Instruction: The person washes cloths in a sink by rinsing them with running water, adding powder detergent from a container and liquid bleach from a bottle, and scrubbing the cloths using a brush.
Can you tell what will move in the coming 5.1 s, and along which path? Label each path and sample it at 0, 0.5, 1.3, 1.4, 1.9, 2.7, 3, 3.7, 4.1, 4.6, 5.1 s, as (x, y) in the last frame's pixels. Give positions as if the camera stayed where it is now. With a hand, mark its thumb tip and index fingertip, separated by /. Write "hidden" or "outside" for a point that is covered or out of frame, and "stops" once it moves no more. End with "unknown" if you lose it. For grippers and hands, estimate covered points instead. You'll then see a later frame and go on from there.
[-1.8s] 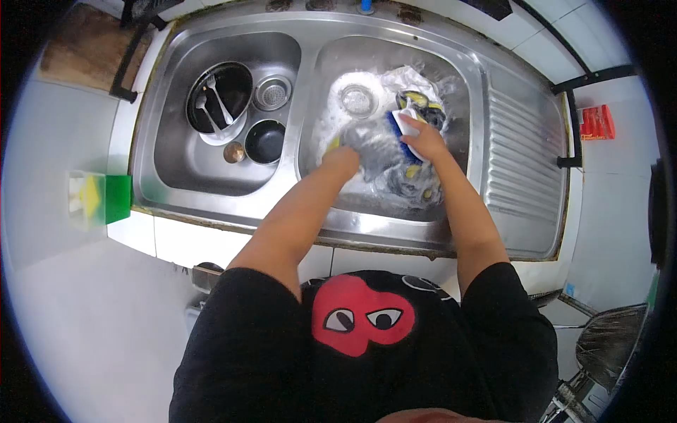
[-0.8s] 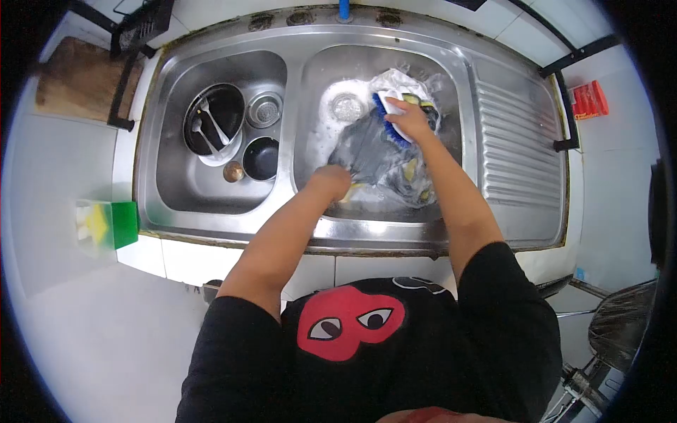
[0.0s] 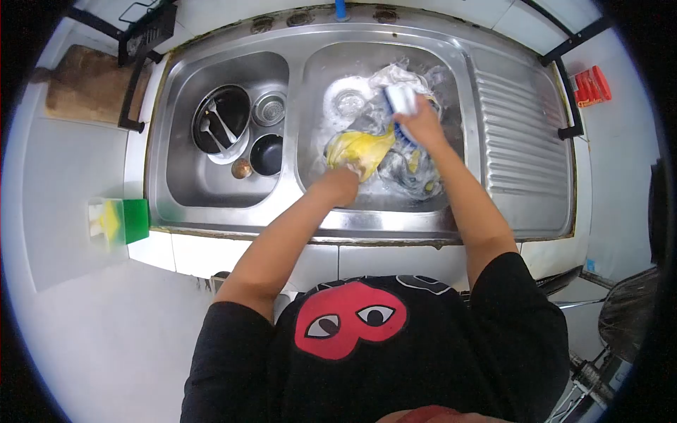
white scrub brush with blue bristles: (402, 111) (371, 107) (377, 114) (392, 135) (410, 137) (375, 125) (400, 106) (383, 105) (385, 110) (376, 145) (390, 184)
yellow and gray cloth: (360, 150) (351, 143) (348, 140) (359, 137) (364, 145) (361, 150) (359, 145) (350, 151) (357, 146) (363, 158) (375, 176)
off-white cloth: (400, 78) (400, 78) (400, 78) (400, 78) (400, 78) (400, 78) (400, 78) (400, 78) (400, 78) (400, 78) (389, 93)
left hand: (349, 190)/(348, 187) (338, 204)/(341, 188) (342, 191)/(342, 180) (351, 161)/(348, 157) (335, 150)/(331, 149) (346, 186)/(342, 184) (353, 145)/(353, 142) (346, 193)/(344, 190) (346, 193)/(346, 189) (345, 188)/(343, 183) (383, 124)/(379, 112)
right hand: (397, 117)/(418, 93) (366, 120)/(376, 96) (379, 126)/(386, 104) (390, 145)/(398, 127) (403, 144)/(421, 129) (364, 124)/(380, 106) (392, 99)/(404, 100) (376, 111)/(393, 93) (378, 117)/(393, 97) (373, 157)/(380, 138) (388, 195)/(389, 182)

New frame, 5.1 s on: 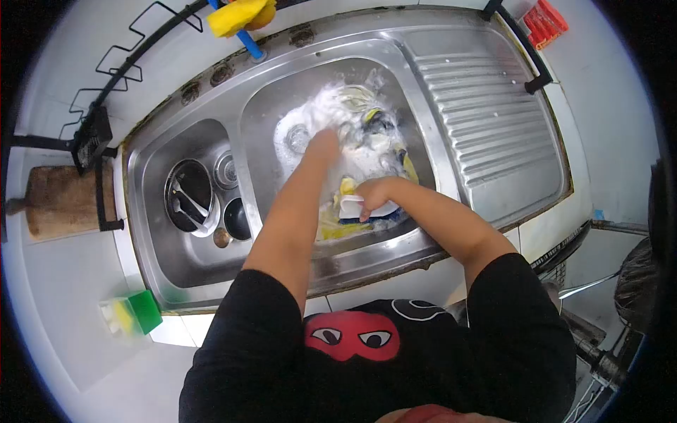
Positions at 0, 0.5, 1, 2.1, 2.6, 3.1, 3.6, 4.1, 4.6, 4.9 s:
white scrub brush with blue bristles: (365, 209) (360, 211) (380, 136) (298, 189) (311, 167) (349, 125) (392, 100) (319, 207) (317, 186) (310, 179)
off-white cloth: (338, 111) (321, 132) (325, 159) (323, 153) (323, 147) (324, 162) (299, 134) (328, 164) (332, 156) (327, 152)
left hand: (340, 149)/(333, 138) (330, 97)/(308, 101) (297, 207)/(294, 200) (309, 227)/(311, 222) (310, 229)/(311, 222) (294, 172)/(291, 172) (273, 163)/(254, 150) (310, 233)/(311, 231) (318, 243)/(316, 236) (317, 241)/(316, 236)
right hand: (365, 223)/(364, 207) (362, 223)/(353, 203) (376, 147)/(385, 128) (298, 199)/(296, 167) (307, 175)/(314, 144) (348, 114)/(353, 107) (383, 78)/(383, 76) (313, 218)/(310, 188) (313, 195)/(318, 163) (305, 187)/(312, 157)

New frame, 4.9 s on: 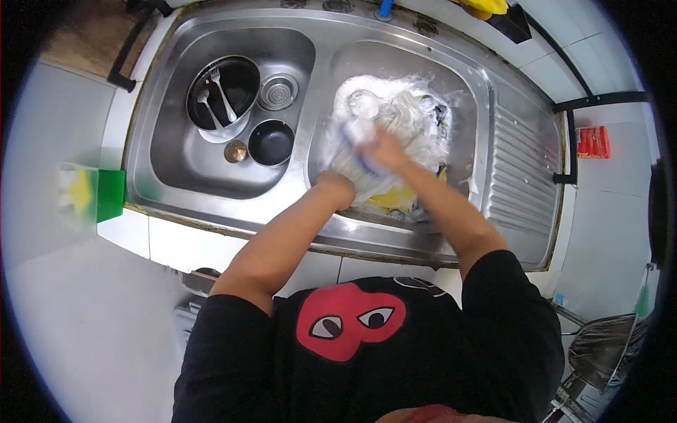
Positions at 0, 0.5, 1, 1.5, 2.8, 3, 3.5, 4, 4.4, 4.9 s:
white scrub brush with blue bristles: (363, 143) (427, 116) (424, 137) (412, 130) (381, 142) (421, 124) (375, 178) (363, 154) (364, 143) (398, 140)
off-white cloth: (394, 129) (407, 143) (401, 146) (401, 145) (391, 169) (401, 173) (404, 198) stops
yellow and gray cloth: (437, 112) (437, 112) (437, 112) (437, 112) (437, 112) (437, 112) (388, 139) (399, 126) (398, 142) (376, 144)
left hand: (340, 202)/(338, 197) (359, 142)/(356, 138) (354, 123)/(344, 118) (345, 162)/(342, 160) (356, 204)/(350, 194) (352, 204)/(344, 194) (350, 153)/(348, 151) (343, 165)/(339, 163) (342, 168)/(338, 165) (347, 161)/(344, 163)
right hand: (356, 147)/(373, 125) (420, 107)/(434, 109) (417, 129)/(432, 132) (403, 133)/(424, 123) (376, 156)/(388, 135) (410, 127)/(428, 110) (383, 191)/(382, 170) (359, 158)/(375, 134) (373, 142)/(395, 122) (401, 126)/(398, 120)

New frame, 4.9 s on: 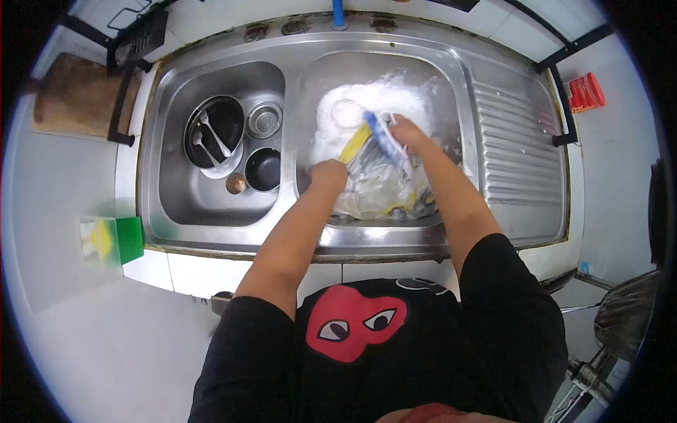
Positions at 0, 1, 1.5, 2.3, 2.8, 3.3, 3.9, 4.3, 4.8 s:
white scrub brush with blue bristles: (387, 141) (453, 107) (357, 178) (351, 141) (420, 105) (451, 96) (389, 105) (404, 98) (390, 109)
yellow and gray cloth: (362, 150) (390, 110) (374, 145) (362, 149) (379, 135) (387, 125) (359, 150) (369, 148) (365, 162)
left hand: (339, 172)/(337, 175) (323, 121)/(329, 112) (338, 203)/(341, 202) (342, 202)/(342, 203) (371, 153)/(374, 148) (350, 142)/(345, 146) (334, 201)/(334, 197) (336, 205)/(337, 202) (337, 208)/(339, 205)
right hand: (386, 126)/(383, 121) (456, 95)/(453, 85) (349, 184)/(352, 153) (351, 152)/(362, 130) (410, 99)/(424, 92) (442, 89)/(457, 89) (384, 114)/(396, 97) (391, 113)/(406, 96) (386, 119)/(399, 104)

